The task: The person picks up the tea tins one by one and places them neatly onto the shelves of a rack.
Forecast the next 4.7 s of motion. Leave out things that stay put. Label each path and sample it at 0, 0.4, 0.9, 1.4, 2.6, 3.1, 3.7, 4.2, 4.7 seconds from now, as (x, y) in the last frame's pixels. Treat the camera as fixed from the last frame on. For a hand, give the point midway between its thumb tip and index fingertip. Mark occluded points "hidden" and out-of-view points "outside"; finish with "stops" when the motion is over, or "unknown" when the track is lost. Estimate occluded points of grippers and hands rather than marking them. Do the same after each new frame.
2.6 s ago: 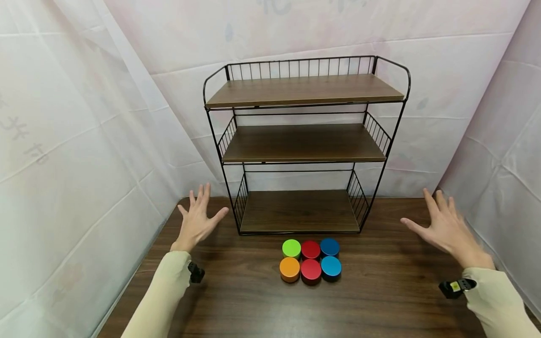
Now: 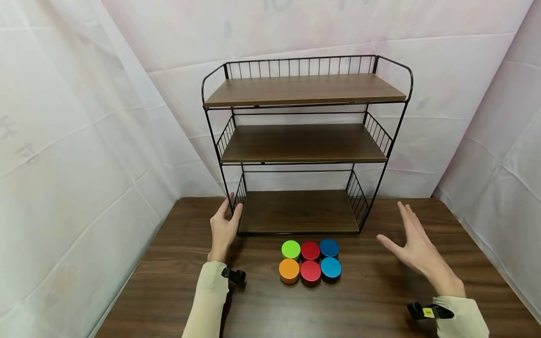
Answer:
right hand: (385, 221) (383, 220) (375, 223) (369, 227) (349, 237) (343, 239) (333, 242) (330, 244) (328, 244)

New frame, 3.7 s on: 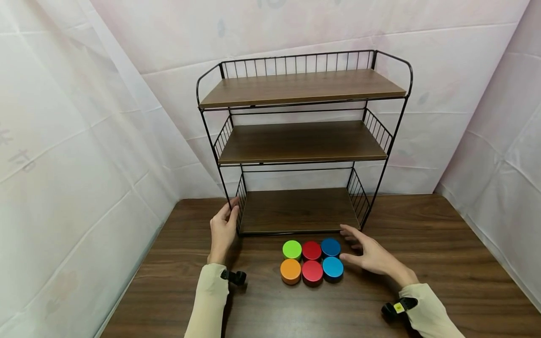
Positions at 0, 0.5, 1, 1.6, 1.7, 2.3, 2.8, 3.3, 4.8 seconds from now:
round blue tea tin: (330, 248) (330, 248) (330, 248) (330, 248) (330, 248) (330, 248) (331, 248) (333, 245) (334, 230)
right hand: (334, 241) (332, 243) (330, 244) (327, 246) (326, 247) (326, 247) (326, 247) (328, 243) (329, 230)

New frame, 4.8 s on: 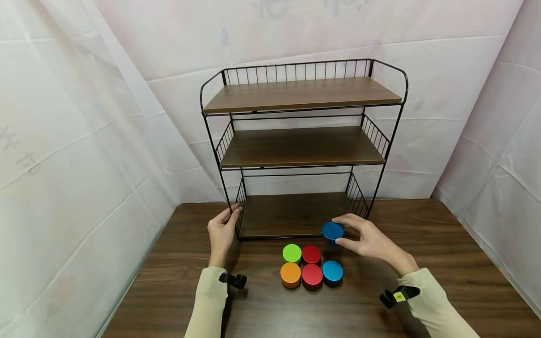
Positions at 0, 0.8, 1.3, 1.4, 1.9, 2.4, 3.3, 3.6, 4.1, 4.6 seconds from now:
round blue tea tin: (333, 233) (335, 214) (336, 198) (335, 196) (335, 188) (337, 197) (332, 209) (332, 213) (334, 216) (335, 220)
right hand: (328, 233) (331, 214) (331, 198) (331, 196) (331, 187) (333, 196) (327, 209) (326, 213) (328, 217) (329, 219)

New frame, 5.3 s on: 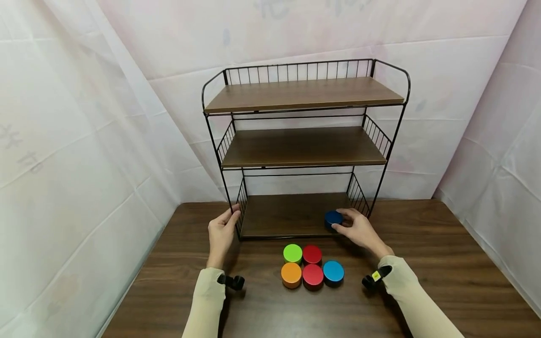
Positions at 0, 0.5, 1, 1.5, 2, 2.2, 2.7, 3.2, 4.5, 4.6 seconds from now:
right hand: (328, 219) (328, 220) (328, 218) (328, 219) (328, 218) (329, 218) (331, 219) (339, 227) (329, 237) (327, 238)

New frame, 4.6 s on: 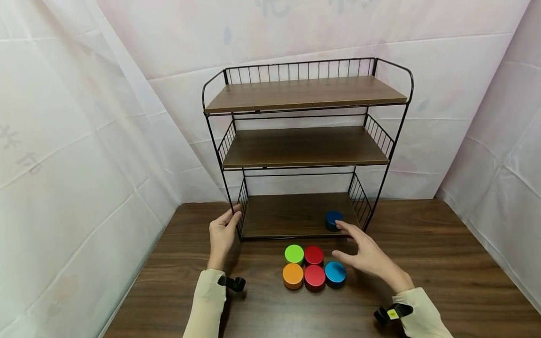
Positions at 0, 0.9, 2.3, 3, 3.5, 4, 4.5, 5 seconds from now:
round blue tea tin: (335, 274) (335, 274) (335, 274) (335, 274) (336, 272) (338, 258) (332, 248) (324, 241)
right hand: (329, 239) (329, 259) (329, 275) (327, 274) (327, 272) (330, 257) (325, 248) (317, 241)

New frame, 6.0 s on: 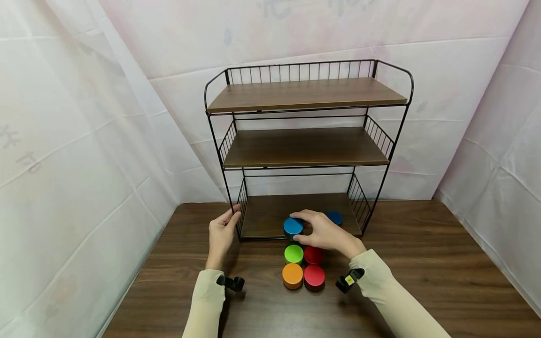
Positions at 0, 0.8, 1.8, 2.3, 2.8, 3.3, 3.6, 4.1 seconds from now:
round blue tea tin: (293, 228) (278, 224) (272, 218) (270, 218) (268, 219) (269, 223) (267, 224) (265, 225)
right hand: (285, 228) (269, 225) (263, 218) (261, 217) (259, 219) (259, 223) stops

